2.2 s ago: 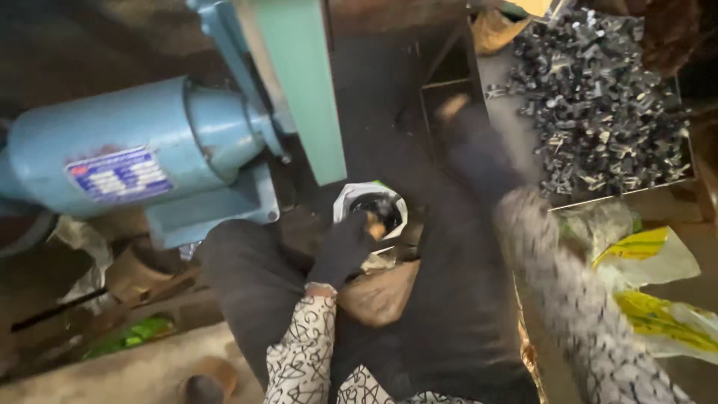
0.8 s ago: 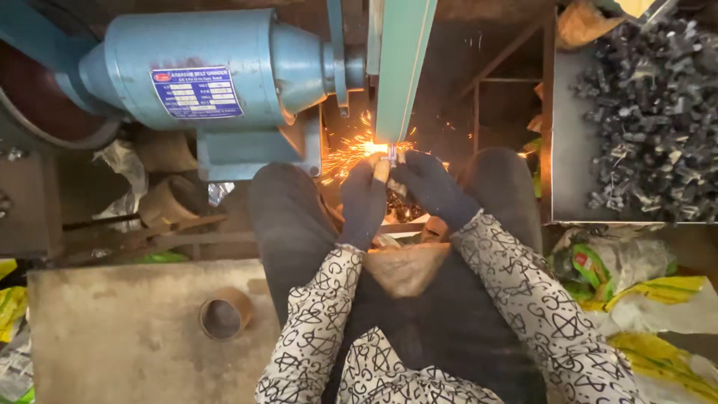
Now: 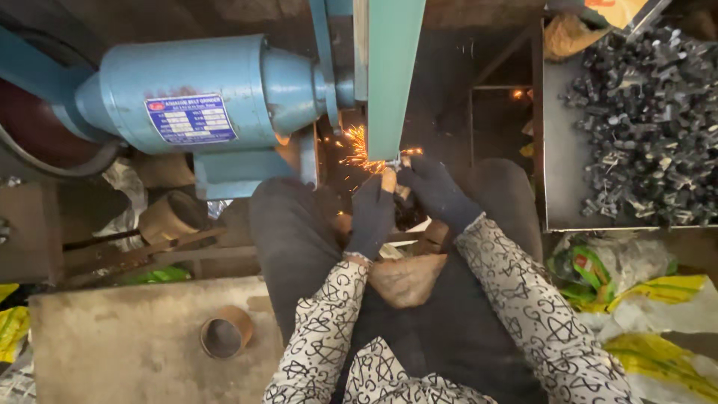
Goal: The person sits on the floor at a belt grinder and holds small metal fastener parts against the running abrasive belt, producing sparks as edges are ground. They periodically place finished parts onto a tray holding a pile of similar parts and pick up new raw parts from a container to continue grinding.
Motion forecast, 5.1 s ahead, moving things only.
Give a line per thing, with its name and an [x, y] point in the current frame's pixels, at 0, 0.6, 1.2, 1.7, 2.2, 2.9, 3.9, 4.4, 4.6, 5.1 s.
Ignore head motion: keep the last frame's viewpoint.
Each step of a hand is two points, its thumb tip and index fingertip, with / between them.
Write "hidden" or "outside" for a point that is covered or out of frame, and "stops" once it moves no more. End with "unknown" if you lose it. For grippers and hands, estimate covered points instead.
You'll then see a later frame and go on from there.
small metal fastener part: [396, 164] [394, 177] [405, 164] [398, 186] [384, 167] [412, 181] hidden hidden hidden hidden
small metal fastener part: hidden hidden hidden hidden hidden hidden [391, 197] [388, 168] [385, 168] [398, 163]
left hand: [391, 174]/[390, 184] [383, 181]/[391, 173] [389, 180]/[388, 166] [385, 192]/[383, 174] [379, 174]/[384, 178] [405, 198]/[401, 193] [379, 183]/[387, 175] [380, 180]/[381, 174] [378, 176]/[378, 175] [392, 179]/[391, 177]
right hand: [400, 174]/[395, 171] [398, 185]/[392, 186] [415, 171]/[410, 171] [400, 205]/[393, 200] [394, 178]/[392, 179] [446, 181]/[445, 170] [399, 207]/[396, 216] [390, 181]/[389, 183] [389, 179]/[396, 183] [401, 177]/[394, 170]

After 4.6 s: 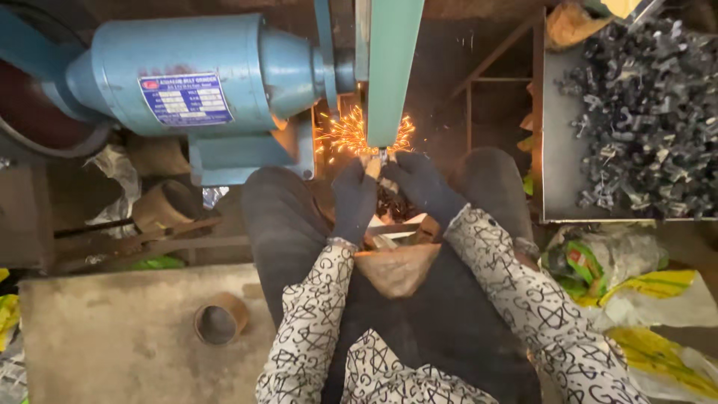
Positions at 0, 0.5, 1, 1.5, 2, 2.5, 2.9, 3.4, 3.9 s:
small metal fastener part: [383, 156] [395, 151] [388, 164] [384, 153] [404, 168] [388, 161] [399, 151] hidden hidden
left hand: [375, 164]/[375, 163] [389, 167]/[388, 166] [384, 170]/[393, 164] [372, 160]/[375, 160] [393, 174]/[398, 164] [374, 168]/[372, 163] [383, 165]/[384, 160] [414, 219]/[408, 214] [398, 169]/[409, 164]
right hand: [386, 167]/[393, 172] [398, 165]/[391, 158] [396, 177]/[394, 174] [395, 154]/[401, 154] [415, 180]/[409, 161] [394, 163]/[388, 169] [406, 154]/[400, 157] [558, 118]/[596, 108] [460, 147]/[467, 123]

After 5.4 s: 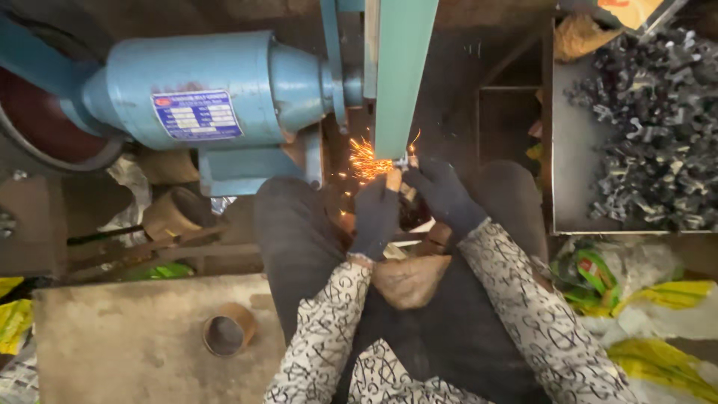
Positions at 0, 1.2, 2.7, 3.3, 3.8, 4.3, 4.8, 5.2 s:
small metal fastener part: hidden hidden hidden hidden [394, 201] [391, 179] [391, 166] [404, 161]
left hand: [394, 175]/[397, 180] [398, 171]/[401, 173] [419, 217]/[411, 199] [429, 221]/[420, 206] [383, 191]/[385, 184] [385, 183]/[394, 175] [383, 170]/[379, 177] [395, 180]/[394, 169]
right hand: [407, 171]/[401, 173] [419, 169]/[414, 173] [543, 114]/[545, 109] [584, 136]/[613, 115] [392, 202]/[400, 208] [394, 192]/[389, 194] [394, 177]/[396, 182] [406, 176]/[398, 173]

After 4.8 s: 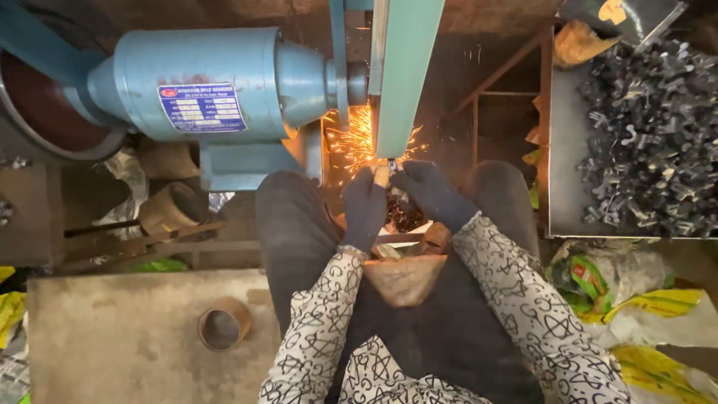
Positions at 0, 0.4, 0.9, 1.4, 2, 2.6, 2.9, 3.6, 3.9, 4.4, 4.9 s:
small metal fastener part: [392, 166] [405, 162] [404, 172] [397, 167] [414, 165] [394, 175] [394, 164] hidden hidden hidden hidden
small metal fastener part: hidden hidden hidden hidden hidden hidden hidden hidden hidden [397, 192] [393, 169]
left hand: [383, 170]/[379, 176] [395, 179]/[394, 170] [396, 180]/[399, 166] [387, 174]/[401, 172] [396, 174]/[396, 168] [382, 183]/[376, 169] [382, 170]/[376, 172] [421, 226]/[411, 217] [417, 221]/[409, 208] [386, 182]/[391, 170] [384, 177]/[394, 170]
right hand: [393, 177]/[396, 182] [406, 177]/[398, 173] [411, 184]/[407, 175] [407, 174]/[403, 169] [422, 175]/[417, 169] [404, 176]/[397, 179] [402, 170]/[398, 173] [568, 89]/[581, 71] [573, 108]/[574, 109] [406, 202]/[402, 200] [398, 182]/[387, 179]

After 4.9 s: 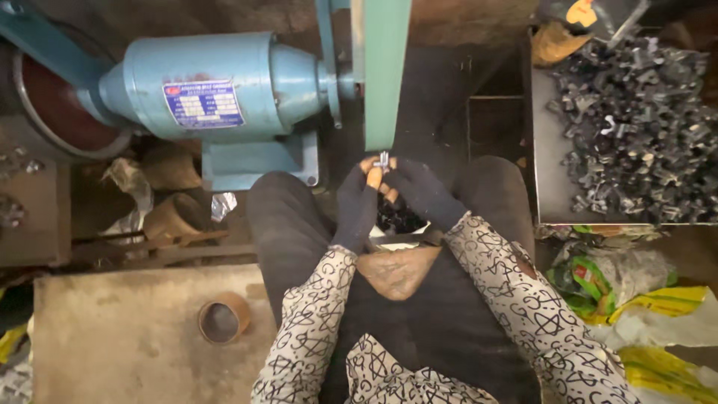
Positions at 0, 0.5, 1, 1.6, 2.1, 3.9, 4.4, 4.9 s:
small metal fastener part: [384, 162] [385, 162] [393, 158] [386, 163] [401, 155] hidden hidden hidden
left hand: [375, 170]/[385, 163] [378, 169]/[384, 166] [386, 167]/[390, 174] [379, 163]/[387, 161] [389, 163]/[389, 164] [414, 211]/[405, 203] [372, 169]/[382, 160] [376, 174]/[382, 166]
right hand: [388, 173]/[379, 173] [387, 175]/[386, 172] [397, 167]/[392, 168] [396, 169]/[391, 170] [410, 160]/[405, 163] [554, 96]/[569, 88] [397, 180]/[396, 173] [387, 187]/[383, 193]

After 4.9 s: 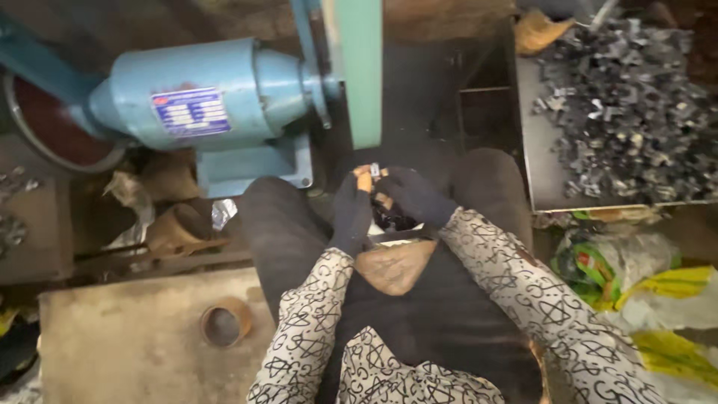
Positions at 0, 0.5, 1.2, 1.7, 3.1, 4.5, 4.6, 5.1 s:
small metal fastener part: [375, 171] [373, 159] [383, 152] [381, 167] [375, 167] hidden hidden hidden
small metal fastener part: hidden hidden hidden hidden hidden hidden [379, 183] [375, 168]
left hand: [366, 171]/[372, 163] [367, 163]/[374, 165] [378, 165]/[385, 174] [373, 170]/[382, 164] [365, 176]/[363, 160] [381, 169]/[394, 166] [369, 161]/[377, 177] [361, 170]/[365, 160]
right hand: [378, 183]/[375, 190] [376, 171]/[383, 175] [386, 159]/[378, 160] [387, 177]/[380, 176] [384, 170]/[379, 172] [433, 145]/[429, 141] [385, 190]/[389, 183] [376, 183]/[370, 188]

